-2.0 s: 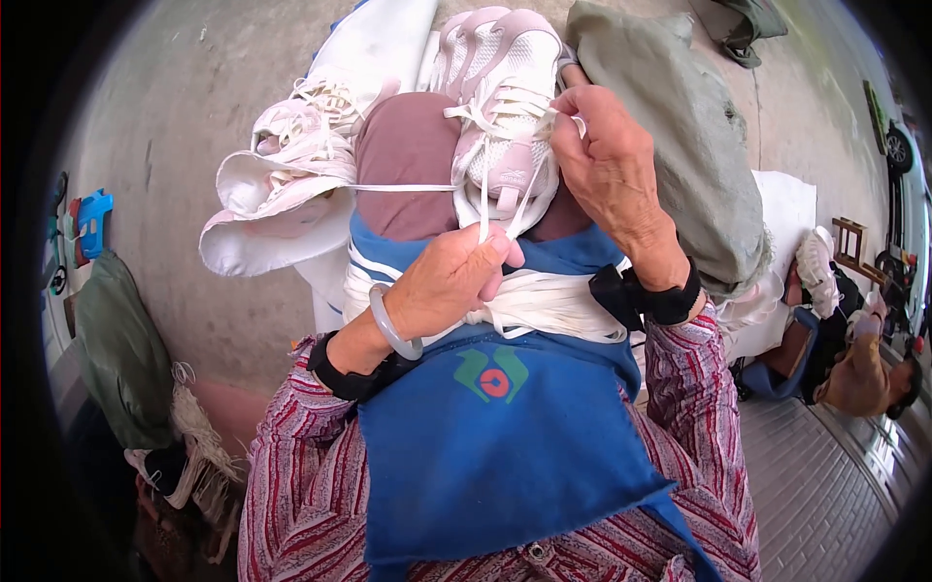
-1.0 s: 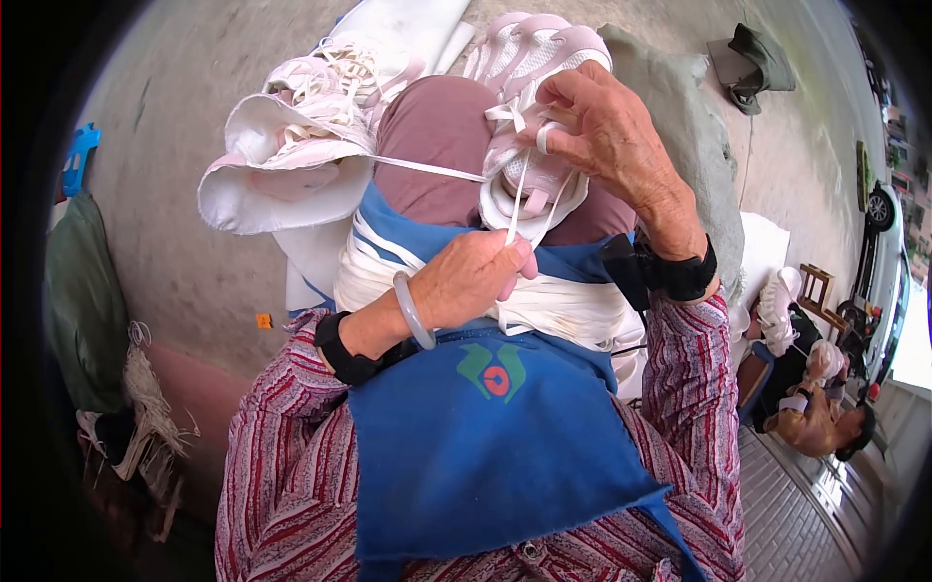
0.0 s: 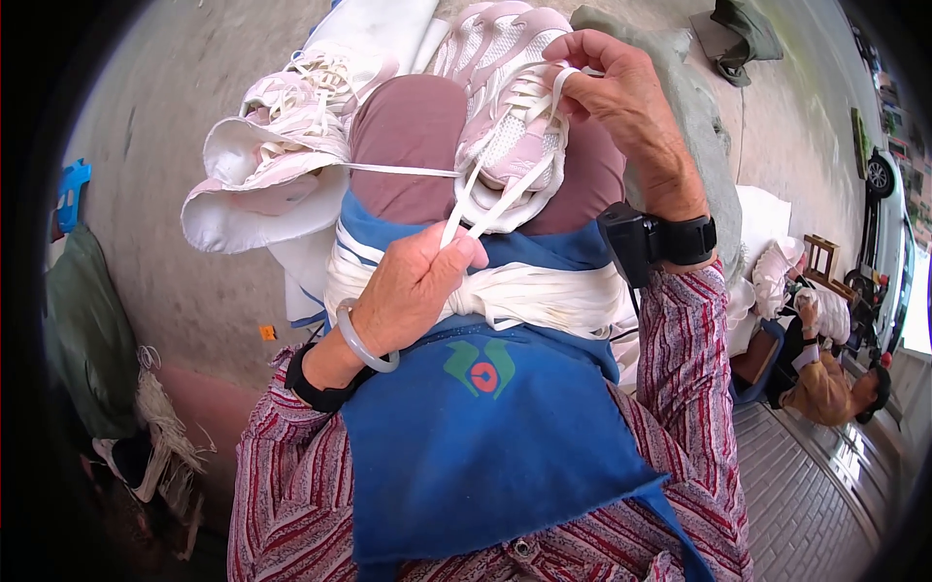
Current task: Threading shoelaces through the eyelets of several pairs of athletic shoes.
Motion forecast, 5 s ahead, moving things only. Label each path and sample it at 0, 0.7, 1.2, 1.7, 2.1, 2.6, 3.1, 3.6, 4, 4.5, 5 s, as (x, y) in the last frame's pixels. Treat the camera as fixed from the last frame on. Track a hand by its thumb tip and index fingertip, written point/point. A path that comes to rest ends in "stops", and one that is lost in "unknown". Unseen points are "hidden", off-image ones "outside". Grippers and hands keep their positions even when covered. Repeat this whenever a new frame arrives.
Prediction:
white flat shoelace: (524, 109) (532, 115) (537, 154) (528, 138) (526, 142) (523, 142) (519, 140) stops
left hand: (472, 239)/(473, 264) (478, 265)/(466, 282) (485, 300)/(460, 325) (326, 129)/(352, 154) (327, 113)/(337, 113) (322, 101)/(321, 120) (341, 95)/(349, 127) (372, 91)/(390, 123) (527, 165)/(522, 177) (532, 173)/(524, 166) (506, 179)/(506, 173)
right hand: (558, 76)/(549, 64) (602, 152)/(591, 163) (522, 212)/(492, 218) (606, 190)/(601, 206) (584, 249)/(598, 247) (620, 216)/(592, 235) (625, 219)/(622, 202) (599, 223)/(598, 208) (576, 177)/(572, 165) (562, 176)/(561, 162) (565, 177)/(564, 163)

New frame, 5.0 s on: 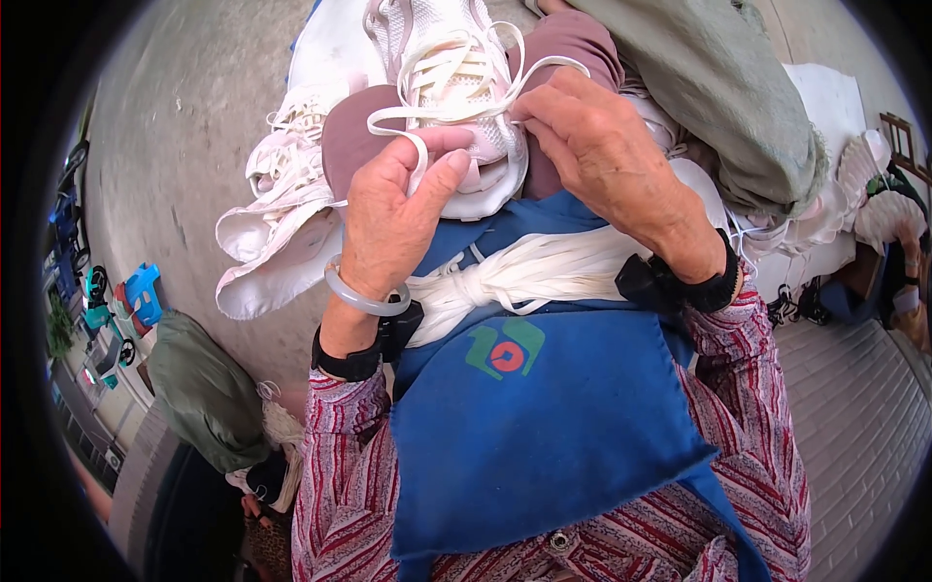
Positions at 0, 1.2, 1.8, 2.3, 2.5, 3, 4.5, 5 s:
white and pink shoe upper: (457, 102) (428, 108) stops
white flat shoelace: (457, 106) (439, 114) (443, 116) (438, 112) (415, 112) (439, 117) (460, 108) (450, 100)
left hand: (461, 159)/(470, 148) (284, 182)/(333, 185) (286, 196)/(335, 203) (402, 216)/(412, 226) (421, 225)/(419, 219) (395, 233)/(400, 235) (369, 210)/(379, 197) (374, 135)/(374, 122)
right hand: (531, 126)/(521, 112) (565, 142)/(556, 100) (502, 244)/(513, 237) (481, 235)/(469, 221) (447, 114)/(453, 127) (448, 142)/(467, 179) (584, 163)/(577, 152) (579, 50)/(567, 41)

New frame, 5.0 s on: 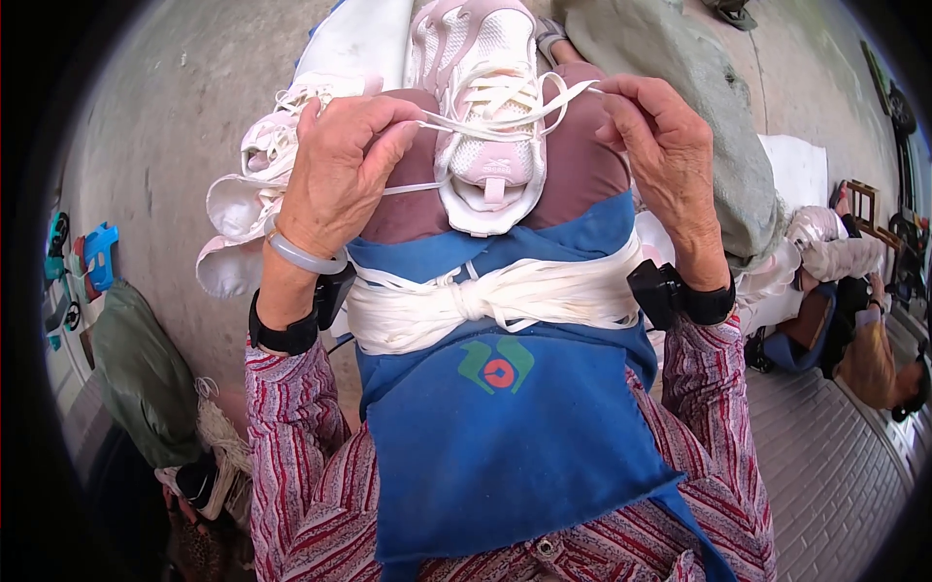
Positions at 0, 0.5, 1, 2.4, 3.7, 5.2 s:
white and pink shoe upper: (492, 125) (492, 125) (488, 125) (494, 125) (503, 110) (465, 108)
white flat shoelace: (492, 119) (499, 112) (493, 107) (497, 110) (506, 102) (448, 115)
left hand: (411, 132)/(411, 120) (424, 136)/(427, 126) (417, 132)/(417, 129) (441, 143)/(438, 120) (522, 191)/(532, 175) (465, 190)/(457, 189)
right hand: (613, 104)/(604, 94) (567, 162)/(567, 149) (572, 160)/(568, 150) (553, 161)/(558, 139) (552, 176)/(560, 139) (486, 133)/(492, 115)

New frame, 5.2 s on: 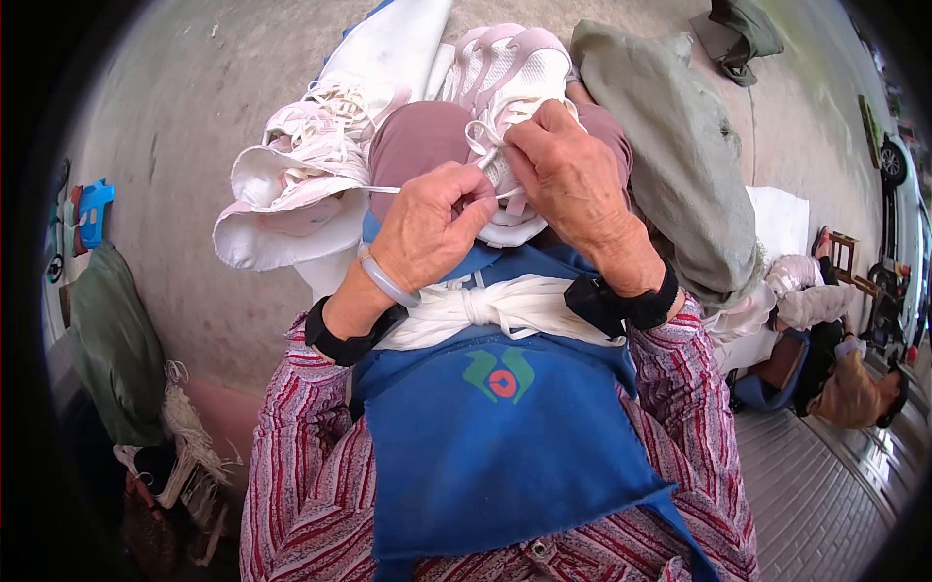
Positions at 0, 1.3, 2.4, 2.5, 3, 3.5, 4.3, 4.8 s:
white and pink shoe upper: (513, 131) (533, 152) (565, 205) stops
white flat shoelace: (495, 134) (551, 123) (571, 171) stops
left hand: (489, 204)/(481, 203) (527, 94)/(525, 99) outside outside outside outside outside outside
right hand: (514, 156)/(522, 141) (555, 170)/(572, 155) (703, 539)/(723, 557) unknown

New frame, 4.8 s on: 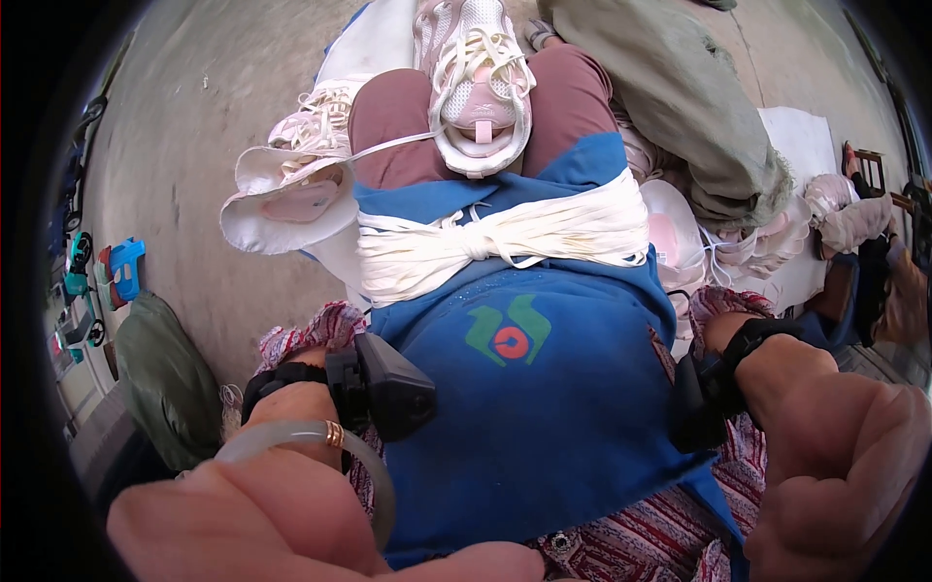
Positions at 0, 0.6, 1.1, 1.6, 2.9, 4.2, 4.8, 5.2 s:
white and pink shoe upper: (482, 90) (482, 90) (475, 80) (483, 87) (333, 186) (300, 200) (289, 178) (289, 178)
white flat shoelace: (482, 63) (482, 63) (482, 63) (482, 63) (315, 119) (296, 126) (318, 122) (318, 122)
white and pink shoe upper: hidden hidden hidden hidden (474, 67) (474, 67) (473, 82) (466, 89)
left hand: outside (476, 234)/(491, 220) (500, 189)/(497, 160) (526, 182)/(510, 147) (291, 206)/(304, 187) (282, 219)/(293, 209) (400, 130)/(392, 101) (436, 129)/(449, 73)

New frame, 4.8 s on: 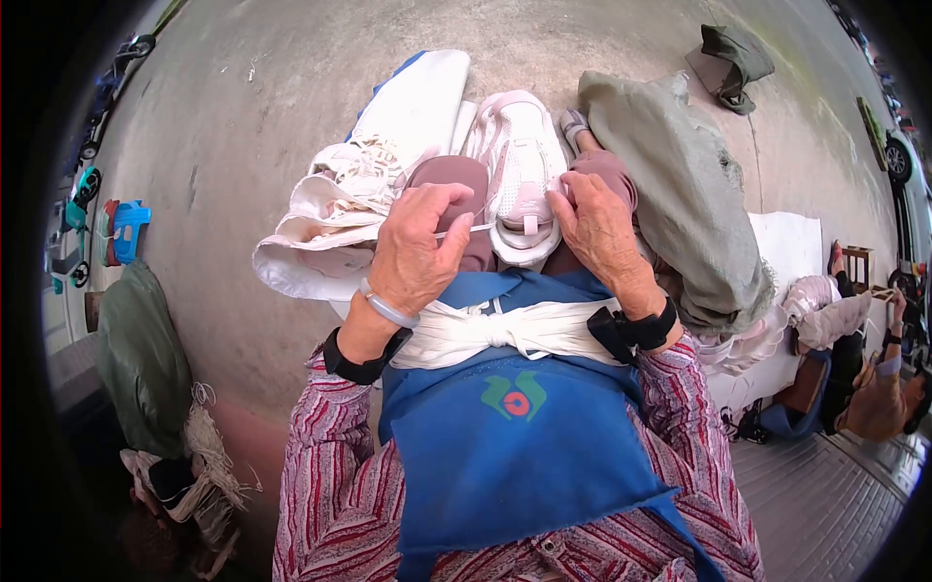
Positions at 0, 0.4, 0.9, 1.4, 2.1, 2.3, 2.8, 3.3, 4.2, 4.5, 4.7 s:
white flat shoelace: hidden hidden hidden hidden hidden (595, 306) (624, 261) (557, 126) (493, 301) (508, 289) (506, 292)
left hand: (462, 223)/(461, 194) (481, 215)/(506, 167) (485, 220)/(520, 173) (496, 236)/(522, 177) (502, 233)/(516, 189) (535, 285)/(538, 272) (573, 295)/(560, 309) (219, 189)/(220, 238) (432, 219)/(428, 222) (500, 248)/(508, 260) (501, 224)/(515, 239)
right hand: (559, 195)/(571, 177) (546, 201)/(557, 197) (544, 209)/(557, 197) (550, 214)/(560, 197) (616, 302)/(614, 292) (614, 298)/(613, 291) (696, 240)/(699, 232) (824, 202)/(823, 201) (620, 226)/(627, 215) (607, 208)/(610, 200) (560, 205)/(569, 199)

